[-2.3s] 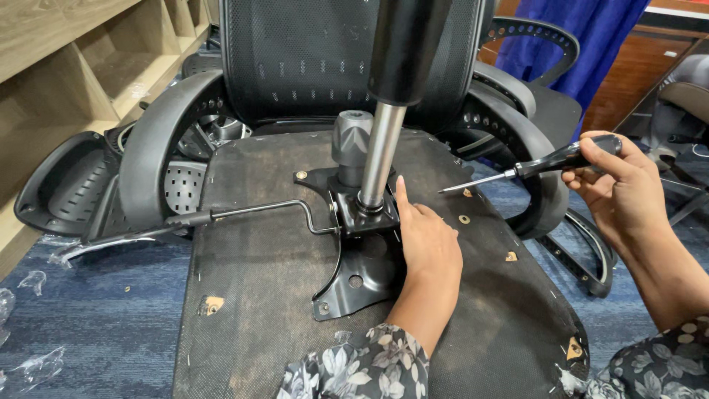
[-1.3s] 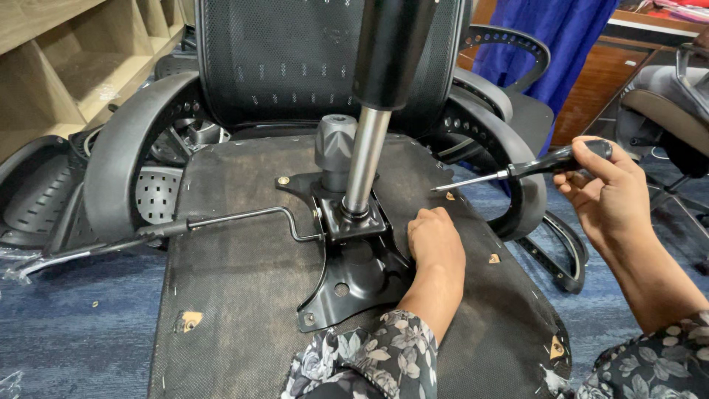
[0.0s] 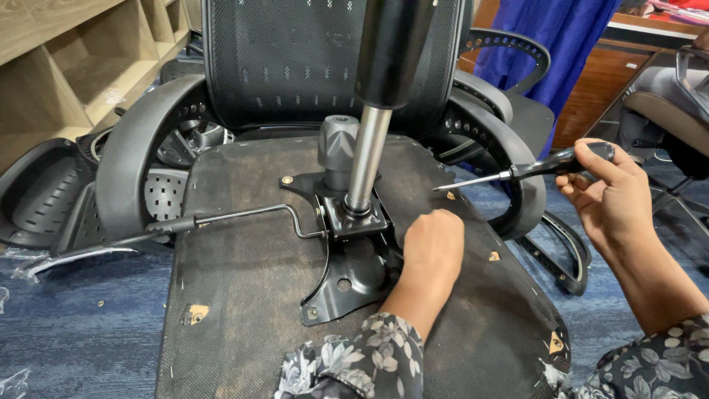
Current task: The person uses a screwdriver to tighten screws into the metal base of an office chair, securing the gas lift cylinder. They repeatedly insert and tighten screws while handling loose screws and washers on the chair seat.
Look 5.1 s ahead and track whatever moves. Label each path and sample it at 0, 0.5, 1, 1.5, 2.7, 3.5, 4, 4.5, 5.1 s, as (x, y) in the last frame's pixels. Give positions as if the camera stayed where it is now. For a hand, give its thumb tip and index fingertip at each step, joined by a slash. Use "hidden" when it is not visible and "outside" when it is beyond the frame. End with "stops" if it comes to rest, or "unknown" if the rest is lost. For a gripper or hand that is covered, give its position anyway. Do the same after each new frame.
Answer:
black-handled screwdriver: (525, 171) (528, 168) (510, 181) (487, 192) (472, 212) stops
bunch of brass screws: hidden (450, 231) hidden hidden (331, 360) (250, 324) (250, 340) stops
left hand: (444, 230)/(444, 230) (444, 203)/(463, 218) (433, 200)/(448, 227) (423, 279)/(409, 289) (326, 256)/(367, 257) (240, 229)/(280, 216) (245, 226)/(274, 210) (301, 277)/(302, 271) (288, 279)/(282, 269)
right hand: (584, 146)/(581, 143) (590, 149)/(586, 149) (572, 165)/(568, 173) (547, 197)/(538, 201) (530, 217)/(527, 222) stops

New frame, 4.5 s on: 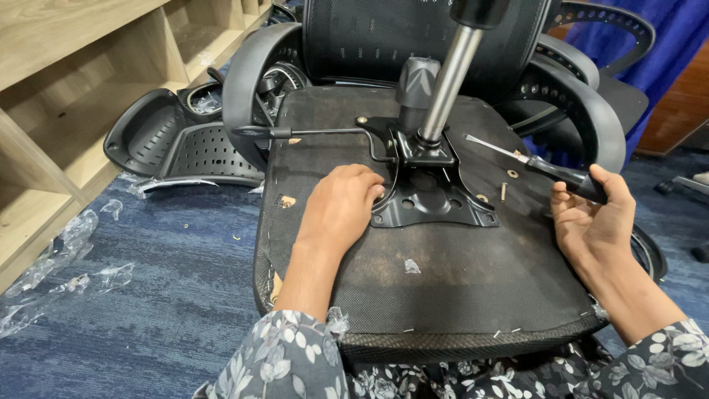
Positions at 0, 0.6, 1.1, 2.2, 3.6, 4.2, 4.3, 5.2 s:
black-handled screwdriver: (536, 164) (535, 164) (549, 160) (551, 163) hidden (531, 140) (530, 137) (498, 160)
brass washer: (482, 198) (482, 198) hidden hidden hidden hidden hidden (459, 171)
left hand: (378, 187)/(377, 185) (366, 188)/(361, 182) (494, 188)/(500, 177) (522, 205)/(528, 197) (485, 190)/(489, 185) (495, 192)/(497, 185) (493, 197)/(493, 189) (452, 165)/(457, 156)
right hand: (598, 166)/(591, 173) (598, 165)/(590, 175) (599, 173)/(590, 176) (586, 178)/(589, 173) (522, 170)/(521, 159) (515, 172)/(518, 169) (513, 173)/(516, 168) (496, 182)/(496, 183)

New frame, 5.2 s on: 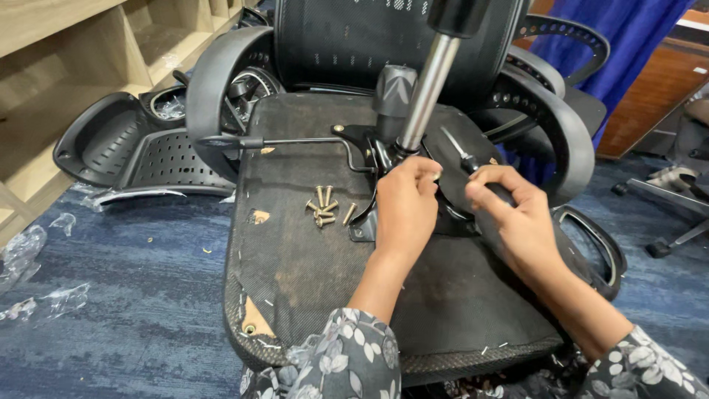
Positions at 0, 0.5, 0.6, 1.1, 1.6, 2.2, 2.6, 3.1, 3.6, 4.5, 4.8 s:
black-handled screwdriver: (474, 170) (456, 176) (455, 175) (463, 176) (463, 178) (466, 169) (449, 175) (449, 175) (457, 173) stops
brass washer: hidden (450, 197) (450, 195) (454, 193) (453, 195) (456, 195) (439, 213) (434, 216) (400, 208) (345, 196) hidden
brass washer: (436, 181) (446, 196) (446, 194) (429, 243) (429, 243) (432, 227) (434, 215) (430, 216) hidden hidden hidden
left hand: (430, 174)/(434, 166) (444, 192)/(451, 184) (445, 192)/(452, 182) (425, 201)/(426, 195) (439, 248)/(417, 235) (434, 228)/(424, 226) (428, 214)/(430, 208) (423, 216)/(426, 206) (320, 190)/(325, 183) (333, 196)/(328, 190) (346, 190)/(336, 182)
right hand: (473, 191)/(472, 192) (460, 193)/(456, 195) (458, 193)/(455, 195) (461, 193)/(458, 193) (458, 198)/(458, 196) (461, 202)/(460, 198) (446, 220)/(445, 211) (445, 220)/(450, 213) (453, 208)/(461, 205) stops

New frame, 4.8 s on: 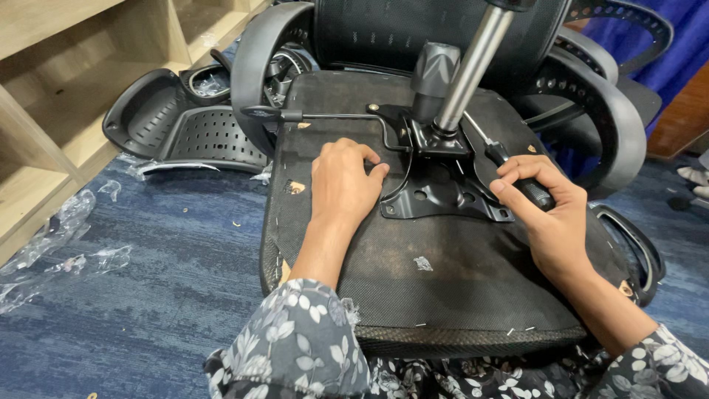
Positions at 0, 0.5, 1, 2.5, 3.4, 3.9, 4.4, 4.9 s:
black-handled screwdriver: (501, 157) (503, 157) (507, 155) (561, 154) (555, 160) (556, 155) (561, 154) (551, 157)
left hand: (382, 169)/(372, 160) (363, 165)/(366, 159) (360, 172)/(367, 165) (403, 192)/(397, 180) (489, 161)/(476, 158) (484, 171)/(484, 165) (486, 164)/(488, 162) (484, 168)/(485, 172)
right hand: (497, 189)/(502, 187) (500, 188)/(504, 186) (503, 188)/(515, 177) (612, 139)/(606, 143) (600, 140)/(620, 146) (616, 152)/(607, 135) (610, 146)/(630, 138) (605, 150)/(618, 128)

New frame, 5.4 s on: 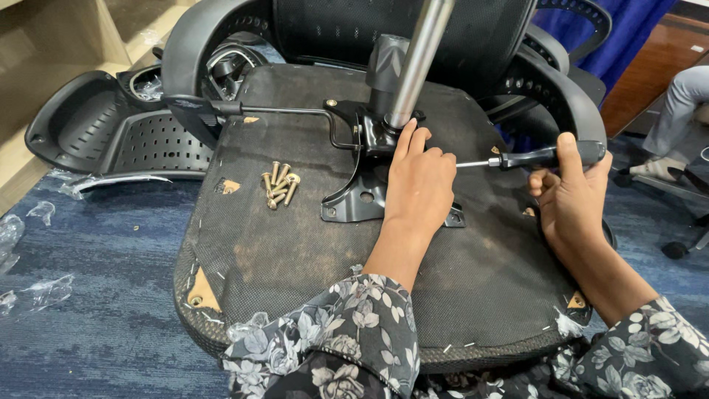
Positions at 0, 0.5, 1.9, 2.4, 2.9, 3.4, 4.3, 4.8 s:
right hand: (570, 135)/(581, 136) (566, 143)/(578, 127) (565, 147)/(576, 126) (557, 149)/(578, 126) (561, 159)/(570, 126) (557, 151)/(574, 130) (563, 150)/(565, 125) (556, 153)/(552, 135)

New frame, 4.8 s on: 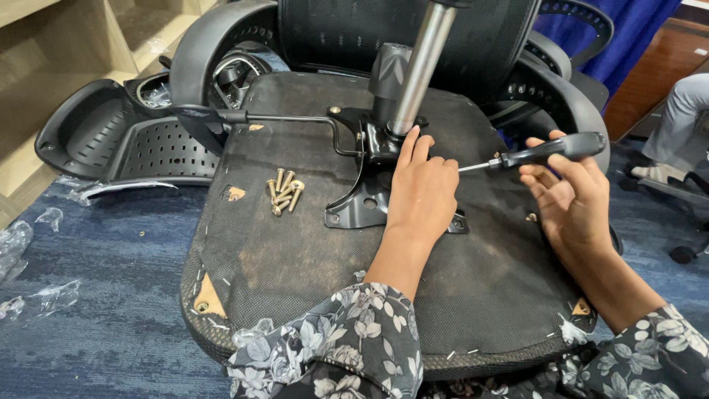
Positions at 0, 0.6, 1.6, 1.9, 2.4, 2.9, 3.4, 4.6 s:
left hand: (440, 178)/(443, 182) (443, 176)/(446, 178) (452, 179)/(448, 180) (443, 180)/(446, 185) (449, 179)/(449, 181) (461, 181)/(452, 179) (451, 178)/(452, 179) (460, 185)/(452, 179)
right hand: (559, 158)/(555, 139) (558, 161)/(555, 135) (553, 156)/(544, 140) (552, 156)/(543, 140) (544, 154)/(536, 136) (545, 151)/(526, 148) (533, 156)/(513, 148) (533, 158)/(512, 148)

